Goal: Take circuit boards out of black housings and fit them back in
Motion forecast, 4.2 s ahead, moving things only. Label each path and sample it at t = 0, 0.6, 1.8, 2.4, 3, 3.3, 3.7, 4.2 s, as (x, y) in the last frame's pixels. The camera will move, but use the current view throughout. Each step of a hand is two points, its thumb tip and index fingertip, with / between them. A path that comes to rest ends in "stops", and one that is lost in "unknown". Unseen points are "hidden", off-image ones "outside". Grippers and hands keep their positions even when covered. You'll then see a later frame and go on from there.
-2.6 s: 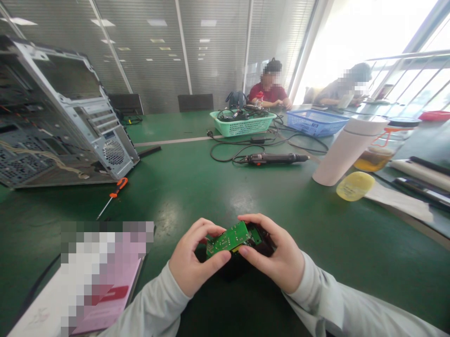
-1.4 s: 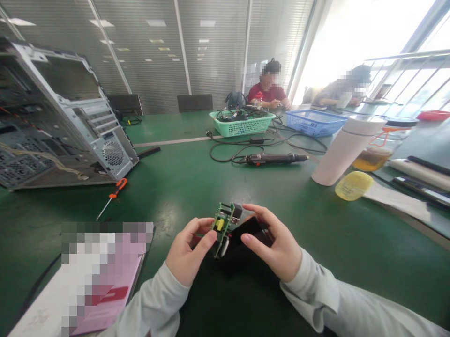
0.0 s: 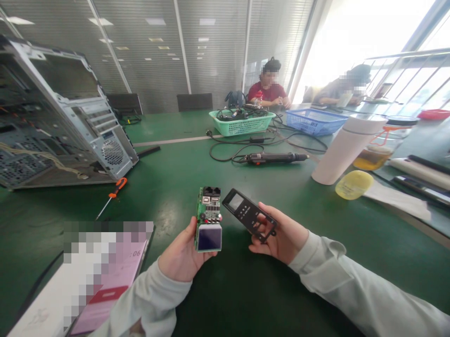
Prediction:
green circuit board with small display: (210, 220) (200, 210) (199, 211) (213, 220) (229, 244) (232, 236) (234, 240) (235, 239)
black housing with window cutouts: (249, 215) (250, 226) (403, 234) (415, 235) stops
left hand: (202, 215)/(217, 218) (194, 212)/(207, 211) (192, 215)/(209, 211) (208, 214)/(216, 224) (226, 250)/(225, 232) (226, 248)/(219, 218) (228, 247)/(225, 229) (224, 246)/(223, 224)
right hand: (255, 202)/(250, 217) (247, 210)/(232, 237) (372, 229)/(389, 203) (248, 215)/(237, 207) (233, 253)/(231, 237) (239, 243)/(235, 226) (236, 249)/(241, 231) (238, 251)/(239, 230)

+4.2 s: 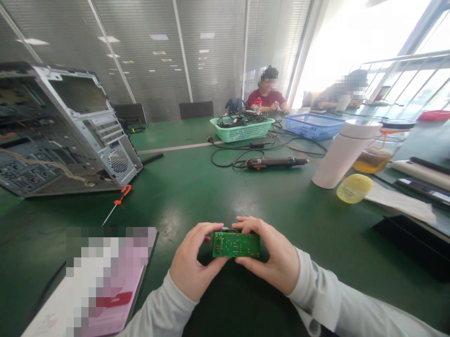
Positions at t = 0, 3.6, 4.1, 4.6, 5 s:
green circuit board with small display: (236, 244) hidden hidden (359, 232) (225, 230)
black housing with window cutouts: (413, 238) hidden hidden (352, 236) (228, 234)

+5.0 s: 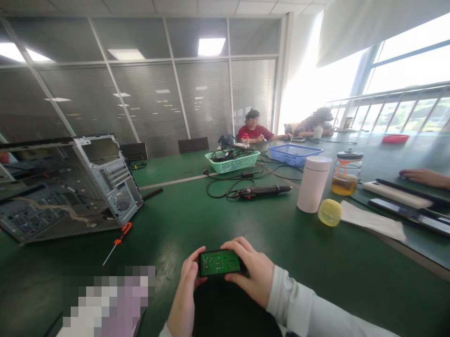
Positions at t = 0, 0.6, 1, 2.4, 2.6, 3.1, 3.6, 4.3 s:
green circuit board with small display: (220, 262) (222, 263) (221, 265) (230, 268) (230, 269) (228, 272) (214, 267) (208, 258)
black housing with window cutouts: (221, 266) (224, 267) (223, 268) (236, 272) (236, 274) (238, 289) (239, 302) (243, 246)
left hand: (196, 256)/(204, 250) (208, 267)/(205, 250) (207, 266)/(205, 252) (220, 275)/(215, 266) (218, 276)/(215, 268) (217, 276)/(216, 263) (209, 260)/(212, 271) (203, 258)/(220, 255)
right hand: (233, 278)/(223, 253) (240, 272)/(227, 253) (237, 274)/(222, 256) (230, 283)/(231, 257) (231, 288)/(231, 260) (231, 274)/(237, 273) (230, 276)/(227, 265) (246, 243)/(237, 252)

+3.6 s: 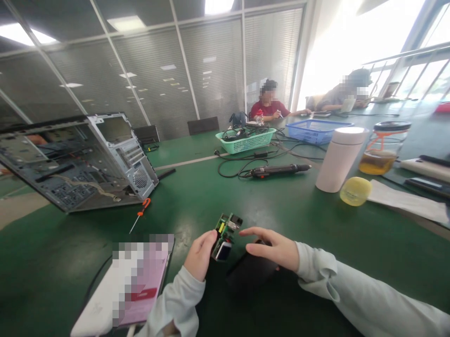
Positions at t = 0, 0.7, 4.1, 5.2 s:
green circuit board with small display: (226, 237) (221, 229) (218, 231) (242, 246)
black housing with window cutouts: (251, 267) (255, 220) (422, 229) (422, 229)
left hand: (222, 230)/(224, 240) (216, 229)/(233, 227) (213, 228)/(230, 230) (238, 254)/(234, 234)
right hand: (243, 245)/(239, 236) (258, 218)/(249, 225) (339, 241)/(339, 209) (243, 256)/(242, 240)

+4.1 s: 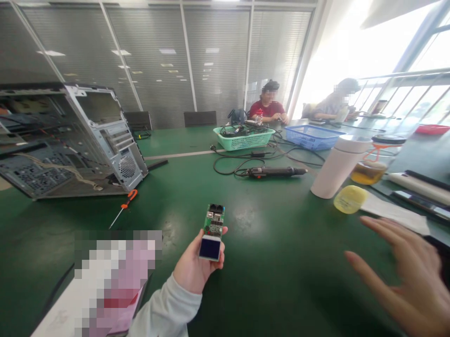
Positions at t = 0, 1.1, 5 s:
green circuit board with small display: (212, 232) (238, 251) (356, 237)
black housing with window cutouts: (437, 247) (437, 247) (352, 242)
left hand: (208, 228)/(225, 232) (234, 259)/(230, 236) (210, 232)/(223, 237)
right hand: (342, 251)/(347, 219) (238, 261)/(237, 243) (340, 247)/(336, 223)

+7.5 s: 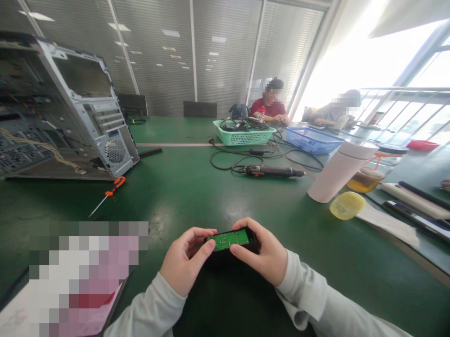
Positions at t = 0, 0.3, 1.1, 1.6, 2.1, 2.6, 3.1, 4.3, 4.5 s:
green circuit board with small display: (229, 241) (225, 239) (203, 232) (196, 228) (192, 225) (190, 224) (192, 225) (214, 237) (218, 239)
black housing with window cutouts: (231, 247) (231, 254) (234, 266) (245, 224) (241, 240) (265, 233) (403, 259) (404, 263) (404, 263)
left hand: (213, 239)/(214, 237) (210, 235)/(210, 237) (198, 222)/(202, 237) (195, 226)/(211, 223) (193, 225)/(207, 222) (192, 223)/(205, 219) (194, 225)/(208, 222) (207, 231)/(211, 226) (215, 241)/(216, 227)
right hand: (230, 247)/(233, 234) (228, 247)/(232, 242) (234, 241)/(230, 229) (250, 218)/(237, 230) (243, 225)/(226, 247) (268, 239)/(265, 219) (393, 260)/(402, 250) (235, 244)/(235, 215) (238, 242)/(236, 213)

